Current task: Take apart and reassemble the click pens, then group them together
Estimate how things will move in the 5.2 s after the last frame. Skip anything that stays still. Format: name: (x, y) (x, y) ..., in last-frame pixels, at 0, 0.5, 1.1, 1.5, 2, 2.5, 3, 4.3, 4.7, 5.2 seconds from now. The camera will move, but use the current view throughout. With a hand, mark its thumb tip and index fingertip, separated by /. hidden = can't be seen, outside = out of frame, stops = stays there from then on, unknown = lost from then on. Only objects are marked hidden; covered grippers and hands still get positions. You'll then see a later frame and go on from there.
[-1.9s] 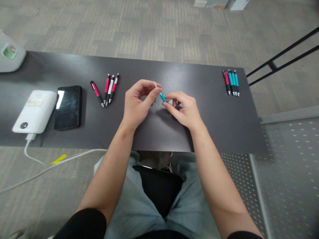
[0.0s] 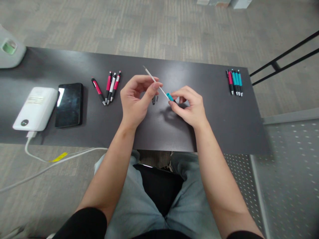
teal click pen barrel: (170, 98) (169, 97) (169, 97) (168, 97) (176, 92) (174, 93) (167, 99) (168, 99) (171, 95) (172, 94)
white ink refill: (156, 82) (159, 85) (164, 86) (163, 85) (179, 76) (174, 78) (159, 90) (162, 93) (168, 88) (170, 86)
small pen spring: (158, 98) hidden hidden hidden hidden hidden (153, 82) (158, 87) (166, 82) (168, 80)
black grip of the teal pen: (154, 100) (154, 100) (154, 100) (154, 100) (154, 100) (154, 100) (154, 100) hidden hidden (160, 97)
left hand: (160, 83)/(157, 81) (167, 90)/(163, 86) (170, 94)/(165, 81) (166, 91)/(165, 88) (159, 100)/(160, 98) (163, 99)/(164, 99) (153, 80)/(149, 77) (162, 88)/(157, 80) (160, 95)/(159, 87) (159, 99)/(161, 97)
right hand: (168, 105)/(168, 99) (168, 104)/(167, 98) (164, 108)/(166, 98) (164, 110)/(166, 99) (170, 103)/(174, 92) (172, 101)/(172, 95) (169, 106)/(165, 102) (168, 106)/(166, 101) (169, 103)/(169, 100) (170, 103)/(171, 99)

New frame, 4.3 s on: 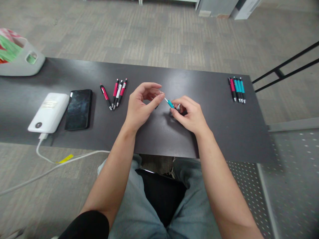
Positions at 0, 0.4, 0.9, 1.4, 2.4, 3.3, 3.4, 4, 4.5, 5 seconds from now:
teal click pen barrel: (171, 105) (174, 102) (176, 101) (175, 101) (172, 105) (176, 102) (176, 102) (178, 103) (175, 103) (175, 104)
white ink refill: (166, 100) (171, 95) (173, 93) (170, 93) (166, 99) hidden hidden hidden hidden hidden
small pen spring: (162, 94) (169, 90) (172, 88) (168, 88) hidden hidden hidden hidden hidden hidden
black grip of the teal pen: hidden hidden (164, 103) (147, 81) (156, 87) (165, 95) (165, 95) (166, 97) stops
left hand: (166, 95)/(161, 88) (164, 101)/(163, 94) (163, 105)/(165, 103) (153, 86)/(151, 81) (161, 93)/(154, 80) (163, 92)/(161, 88) (163, 92)/(159, 90) (165, 93)/(160, 91) (166, 95)/(162, 92) (167, 95)/(163, 92)
right hand: (172, 112)/(169, 107) (173, 109)/(172, 106) (173, 109)/(174, 105) (174, 108)/(174, 105) (172, 110)/(170, 108) (173, 106)/(172, 103) (174, 106)/(172, 103) (172, 107)/(175, 101) (172, 107)/(172, 104) (173, 105)/(171, 109)

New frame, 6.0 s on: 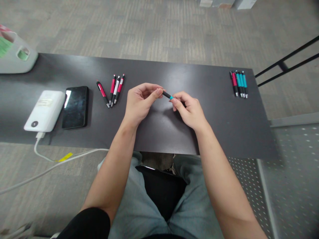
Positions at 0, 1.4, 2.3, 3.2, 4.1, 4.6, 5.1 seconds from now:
left hand: (165, 90)/(163, 89) (161, 93)/(160, 89) (163, 94)/(161, 90) (164, 93)/(161, 95) (163, 91)/(161, 98) (164, 93)/(158, 103) (168, 93)/(166, 94)

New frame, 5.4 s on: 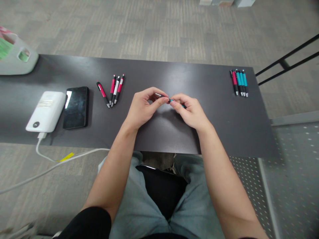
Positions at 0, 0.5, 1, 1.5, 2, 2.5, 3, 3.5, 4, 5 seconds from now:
teal click pen barrel: (174, 102) (183, 92) (229, 88) (235, 85) (232, 76) (230, 77) (230, 80) stops
black grip of the teal pen: (165, 98) (177, 85) (224, 92) (219, 98) (232, 91) stops
silver tip of the teal pen: (158, 94) (171, 79) (221, 96) (213, 103) (232, 96) (234, 94) stops
white click pen barrel: (116, 88) (116, 88) (116, 88) (116, 88) (116, 88) (116, 88) (116, 88) (116, 88) (119, 88) (177, 91)
left hand: (171, 98)/(168, 98) (168, 100)/(162, 85) (167, 102)/(165, 95) (166, 101)/(165, 97) (167, 101)/(166, 99) (166, 101)/(166, 99) (157, 94)/(158, 91) (114, 89)/(111, 91) (118, 91)/(117, 94) (176, 96)/(175, 95)
right hand: (168, 105)/(168, 104) (183, 95)/(179, 93) (228, 91)/(228, 87) (226, 94)/(222, 92) (233, 86)/(235, 73) (236, 85)/(234, 76) (222, 80)/(224, 76) (182, 98)/(182, 99) (180, 97)/(180, 99) (181, 91)/(192, 75)

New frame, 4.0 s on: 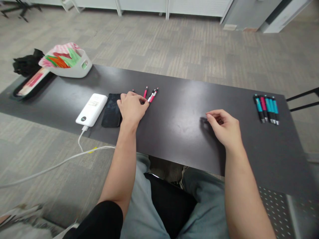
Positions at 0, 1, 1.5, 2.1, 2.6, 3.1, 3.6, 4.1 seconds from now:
white click pen barrel: (151, 98) (207, 111) (227, 114) (219, 121) (212, 118) stops
black grip of the white pen: hidden hidden (211, 122) (199, 111) (194, 109) (196, 111) (194, 113) (198, 112)
silver tip of the white pen: hidden hidden (209, 128) (199, 106) (196, 108) (192, 109) (189, 110) hidden
left hand: (149, 101)/(147, 103) (206, 115)/(204, 113) (208, 115)/(204, 118) (211, 110)/(210, 107) (207, 103)/(207, 105) (205, 107)/(202, 110) (197, 106)/(189, 116) (188, 115)/(188, 113)
right hand: (207, 115)/(207, 117) (212, 112)/(224, 98) (235, 106)/(245, 102) (225, 120)/(221, 119) (206, 123)/(204, 125) (210, 119)/(206, 120) (209, 121)/(205, 119) (207, 120)/(205, 118)

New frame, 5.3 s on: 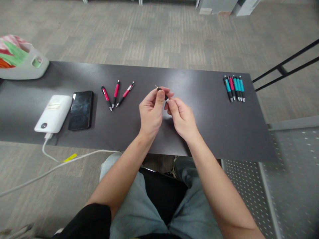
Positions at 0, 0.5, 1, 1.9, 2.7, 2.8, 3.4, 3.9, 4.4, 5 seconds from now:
white click pen barrel: (168, 100) (167, 102) (173, 99) (176, 104) (188, 102) (190, 101) (191, 101) (192, 101) (191, 102) (186, 104)
black grip of the white pen: (162, 93) (158, 94) (168, 92) (166, 98) (158, 92) (157, 93) (166, 111) (165, 107) (163, 104) (163, 104)
left hand: (165, 88)/(169, 91) (163, 90)/(163, 96) (171, 94)/(170, 86) (171, 95)/(165, 93) (162, 93)/(155, 91) (162, 96)/(155, 94) (171, 116)/(171, 108) (159, 118)/(174, 113) (165, 111)/(170, 99) (167, 104)/(167, 93)
right hand: (164, 104)/(166, 110) (162, 107)/(165, 108) (170, 102)/(169, 108) (168, 105)/(172, 104) (180, 102)/(180, 103) (182, 102)/(183, 102) (184, 101)/(185, 101) (184, 101)/(186, 101) (184, 101)/(185, 102) (178, 104)/(179, 107)

